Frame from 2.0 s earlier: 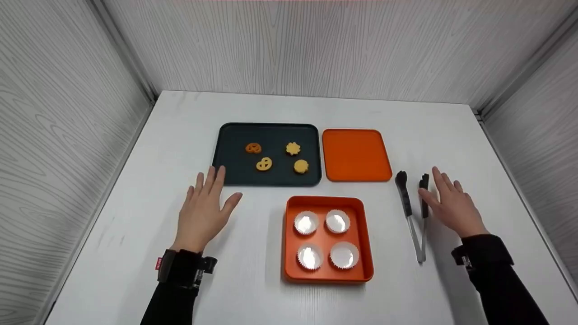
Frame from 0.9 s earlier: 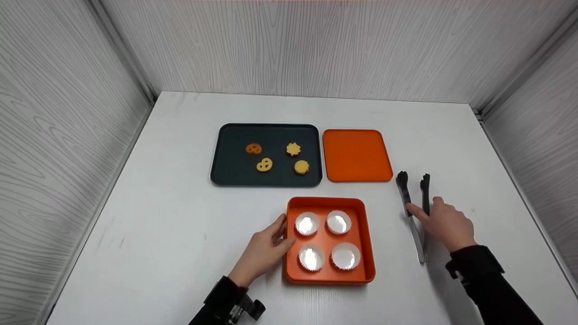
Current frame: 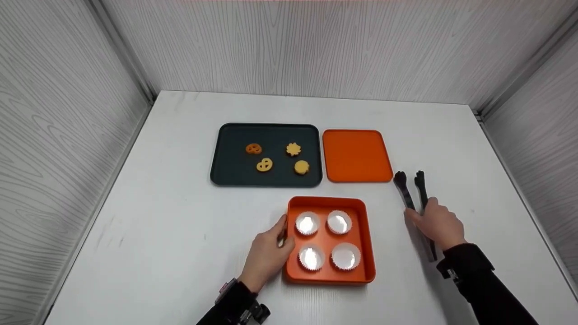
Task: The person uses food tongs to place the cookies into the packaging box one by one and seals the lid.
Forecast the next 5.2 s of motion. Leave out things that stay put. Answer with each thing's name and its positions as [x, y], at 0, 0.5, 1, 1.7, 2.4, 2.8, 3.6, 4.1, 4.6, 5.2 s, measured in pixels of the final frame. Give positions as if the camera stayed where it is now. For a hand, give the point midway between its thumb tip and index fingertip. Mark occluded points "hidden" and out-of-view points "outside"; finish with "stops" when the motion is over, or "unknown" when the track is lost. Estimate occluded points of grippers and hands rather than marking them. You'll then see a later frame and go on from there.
black-tipped metal food tongs: [418, 213] [425, 198] [407, 181] [371, 172] [344, 175] [339, 175] [336, 175] [342, 175] [358, 178] [373, 205]
round yellow cookie: [302, 167] [302, 167] [302, 167] [302, 167] [302, 167] [302, 167] [303, 167] [308, 165] [321, 163] [333, 192]
right hand: [412, 210] [416, 190] [398, 179] [365, 169] [339, 172] [334, 175] [332, 178] [339, 178] [358, 181] [376, 207]

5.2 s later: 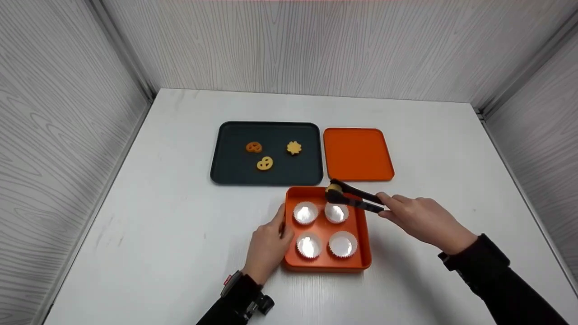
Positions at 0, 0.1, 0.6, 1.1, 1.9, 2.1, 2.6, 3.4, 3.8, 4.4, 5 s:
black-tipped metal food tongs: [375, 204] [376, 208] [375, 214] [374, 216] [371, 216] [371, 215] [373, 215] [379, 195] [372, 183] [352, 174] [342, 169]
round yellow cookie: [334, 190] [335, 194] [336, 205] [336, 206] stops
right hand: [377, 205] [378, 210] [377, 215] [376, 217] [372, 217] [372, 217] [375, 216] [377, 194] [369, 184] [346, 172] [337, 172]

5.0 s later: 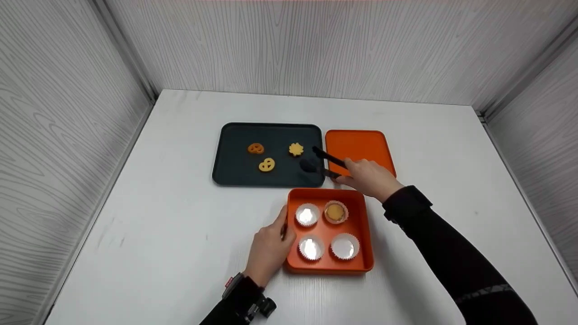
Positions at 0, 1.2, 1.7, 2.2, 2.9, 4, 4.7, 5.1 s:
black-tipped metal food tongs: [344, 172] [326, 160] [325, 160] [336, 160] [352, 174] [353, 213] [347, 215] [347, 215]
flower-shaped yellow cookie: [295, 149] [295, 149] [297, 148] [304, 146] [310, 157] [309, 203] [307, 208] [307, 208]
right hand: [339, 174] [322, 162] [320, 160] [333, 163] [349, 176] [350, 212] [346, 215] [345, 214]

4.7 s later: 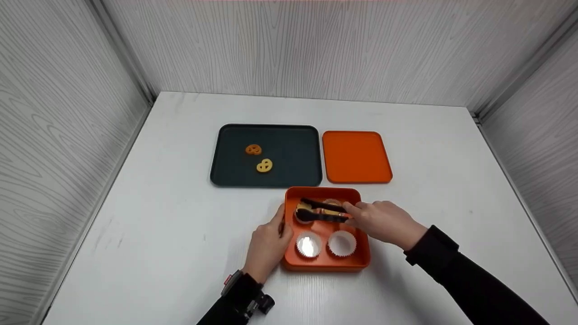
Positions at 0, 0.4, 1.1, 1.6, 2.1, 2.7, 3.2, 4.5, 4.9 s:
black-tipped metal food tongs: [344, 215] [344, 215] [345, 214] [346, 213] [349, 209] [352, 196] [347, 185] [313, 173] [305, 171]
right hand: [343, 215] [342, 214] [341, 213] [342, 212] [345, 207] [346, 193] [342, 183] [305, 169] [297, 166]

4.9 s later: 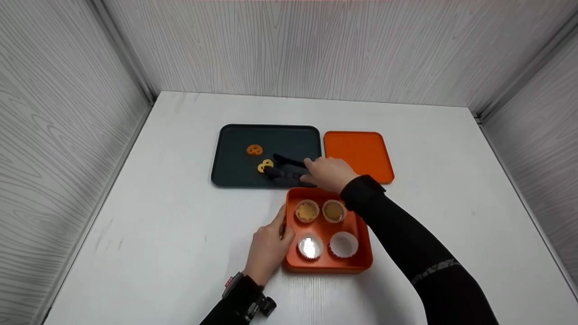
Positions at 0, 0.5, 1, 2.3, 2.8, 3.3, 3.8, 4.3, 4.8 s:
black-tipped metal food tongs: [306, 172] [299, 168] [303, 169] [347, 176] [364, 183] [378, 199] [388, 221] [380, 232] [379, 232]
yellow pretzel-shaped cookie: [266, 166] [269, 164] [273, 164] [306, 161] [321, 165] [331, 184] [332, 201] [334, 219] [336, 238]
right hand: [299, 167] [294, 164] [297, 170] [340, 179] [360, 186] [373, 202] [389, 227] [385, 234] [383, 234]

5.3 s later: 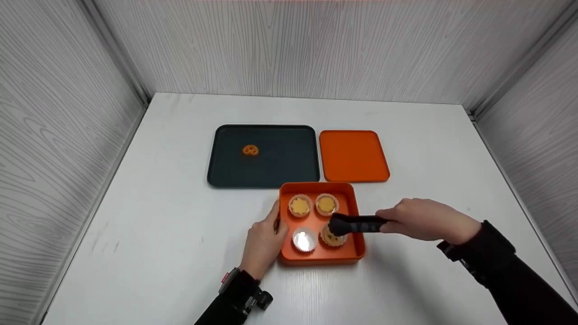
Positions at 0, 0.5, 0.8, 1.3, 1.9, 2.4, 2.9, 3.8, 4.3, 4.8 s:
black-tipped metal food tongs: [379, 224] [379, 221] [378, 218] [376, 210] [378, 192] [372, 179] [350, 165] [306, 157] [299, 158] [287, 154]
right hand: [382, 226] [382, 223] [381, 221] [377, 214] [371, 193] [366, 175] [345, 158] [300, 154] [293, 154] [283, 149]

